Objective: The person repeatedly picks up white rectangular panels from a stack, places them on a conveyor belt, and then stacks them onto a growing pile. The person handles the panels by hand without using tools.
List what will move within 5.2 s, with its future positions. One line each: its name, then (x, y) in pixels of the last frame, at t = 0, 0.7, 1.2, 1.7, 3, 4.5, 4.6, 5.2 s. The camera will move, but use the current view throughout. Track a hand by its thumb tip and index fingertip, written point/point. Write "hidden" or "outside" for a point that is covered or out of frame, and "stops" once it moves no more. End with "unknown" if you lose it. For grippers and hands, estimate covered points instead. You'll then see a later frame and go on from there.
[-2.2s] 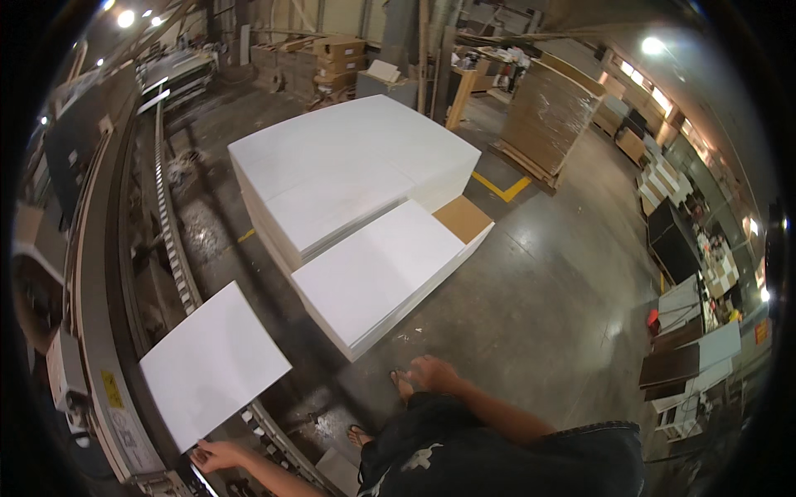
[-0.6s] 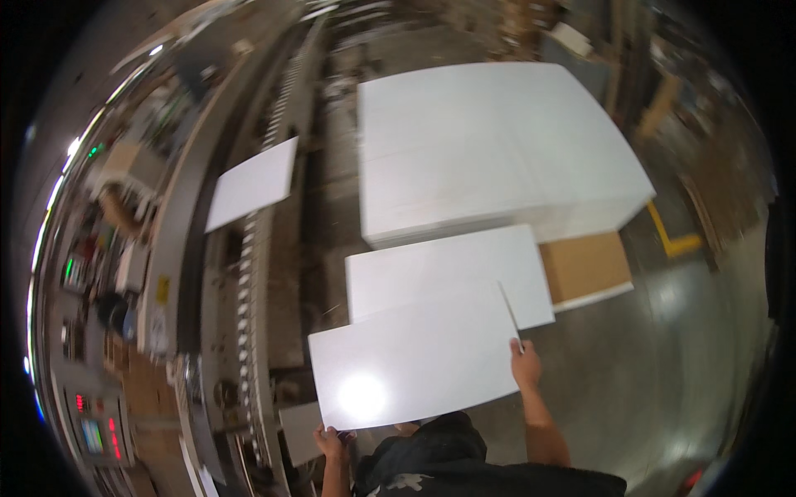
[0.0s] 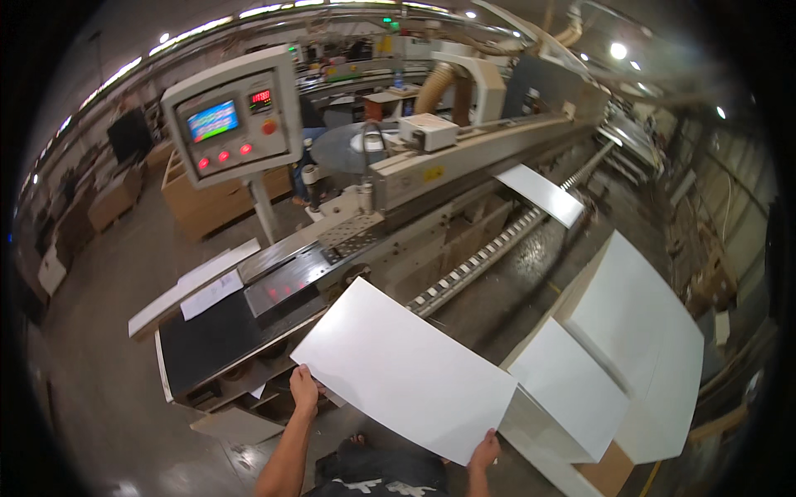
white rectangular panel: (404, 369) (329, 326) (355, 311) (409, 286) (575, 167) stops
white rectangular panel: (567, 388) (567, 388) (567, 388) (567, 388) (561, 388) (422, 379) (392, 372) (335, 336)
left hand: (302, 365)/(313, 371) (307, 352)/(309, 355) (328, 335)/(326, 344) (359, 304)/(361, 308) (485, 363)/(482, 356) (322, 374)/(327, 380) (297, 369)/(304, 376) (306, 371)/(308, 377)
right hand: (491, 430)/(482, 437) (385, 407)/(391, 404) (410, 389)/(415, 388) (436, 357)/(451, 368) (562, 461)/(571, 471) (506, 435)/(496, 436) (488, 424)/(477, 427) (383, 415)/(388, 411)

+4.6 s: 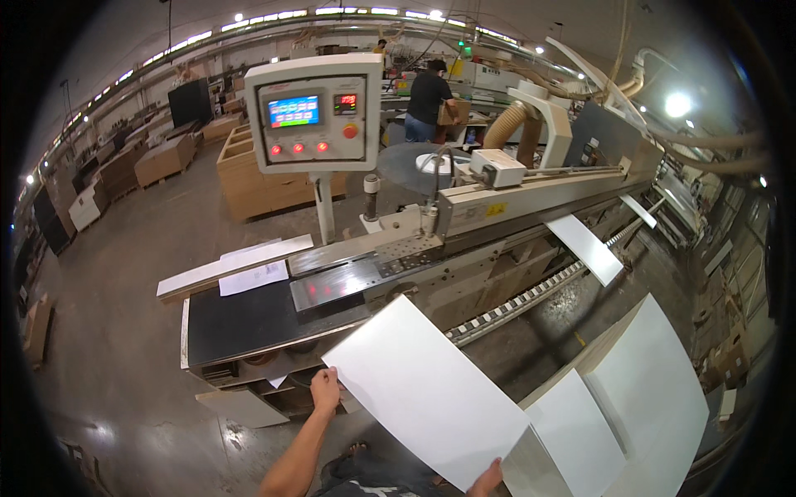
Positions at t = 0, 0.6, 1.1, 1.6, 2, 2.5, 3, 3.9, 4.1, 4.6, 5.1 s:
white rectangular panel: (425, 391) (381, 347) (395, 342) (436, 333) (470, 319) (587, 252) stops
white rectangular panel: (576, 435) (576, 435) (576, 435) (576, 435) (576, 435) (579, 440) (576, 440) (574, 449) (557, 444) (467, 397) (402, 357)
left hand: (335, 369)/(339, 377) (342, 373)/(341, 379) (354, 369)/(350, 374) (399, 351)/(393, 353) (418, 329)/(410, 336) (459, 315)/(453, 309) (486, 388)/(485, 391) (487, 421)/(486, 419) (471, 413)/(470, 412) (373, 359)/(375, 369) (347, 355)/(344, 362)
right hand: (499, 460)/(487, 460) (405, 430)/(411, 427) (418, 428)/(423, 427) (458, 403)/(468, 409) (484, 372)/(487, 390) (517, 419)/(541, 424) (510, 441)/(535, 445) outside outside (516, 461)/(503, 470) (441, 431)/(447, 431)

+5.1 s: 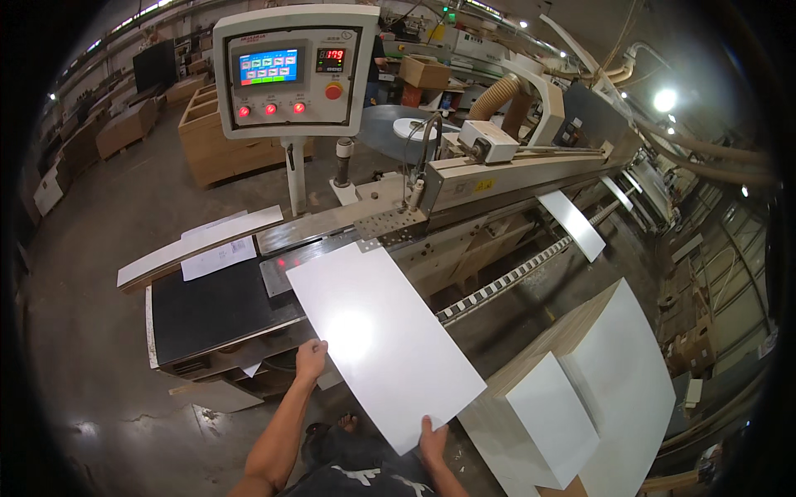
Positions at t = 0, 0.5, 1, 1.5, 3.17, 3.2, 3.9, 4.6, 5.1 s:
white rectangular panel: (383, 342) (382, 323) (420, 309) (469, 292) (602, 211) stops
white rectangular panel: (552, 419) (552, 419) (552, 419) (552, 419) (518, 403) (515, 399) (391, 352) (368, 310) (407, 293)
left hand: (325, 342)/(322, 349) (332, 330)/(331, 335) (377, 310)/(375, 316) (411, 283)/(409, 287) (476, 410)/(468, 411) (470, 407)/(463, 409) (332, 363)/(330, 365) (326, 325)/(327, 330) (369, 308)/(368, 312)
right hand: (427, 418)/(432, 416) (413, 403)/(417, 403) (457, 376)/(455, 381) (485, 420)/(480, 424) (518, 471)/(507, 474) (516, 468)/(504, 471) (450, 423)/(450, 424) (414, 408)/(419, 402) (457, 384)/(458, 385)

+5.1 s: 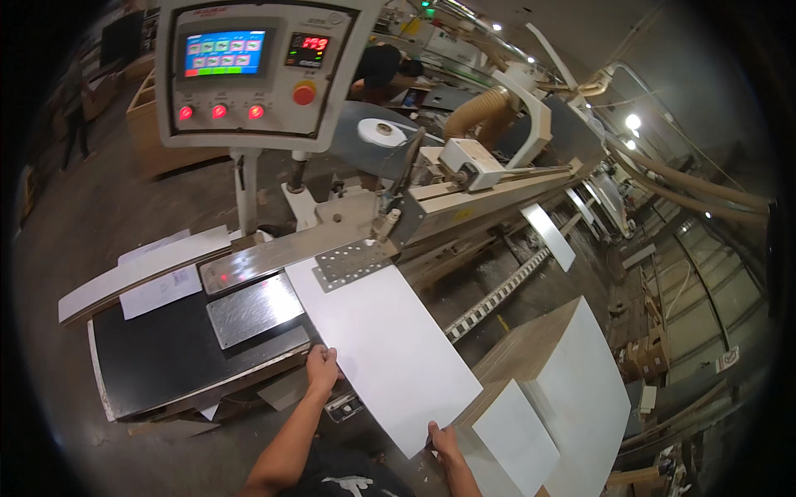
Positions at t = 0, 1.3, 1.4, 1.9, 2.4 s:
white rectangular panel: (383, 348) (651, 416) stops
white rectangular panel: (516, 439) (491, 436) (489, 435) (483, 444) (476, 448)
left hand: (333, 349)/(332, 354) (357, 442)/(355, 443) (383, 438)/(380, 443) (455, 428)/(446, 433) (442, 447)/(438, 453)
right hand: (429, 420)/(429, 420) (505, 492)/(508, 495) (504, 496)/outside outside outside

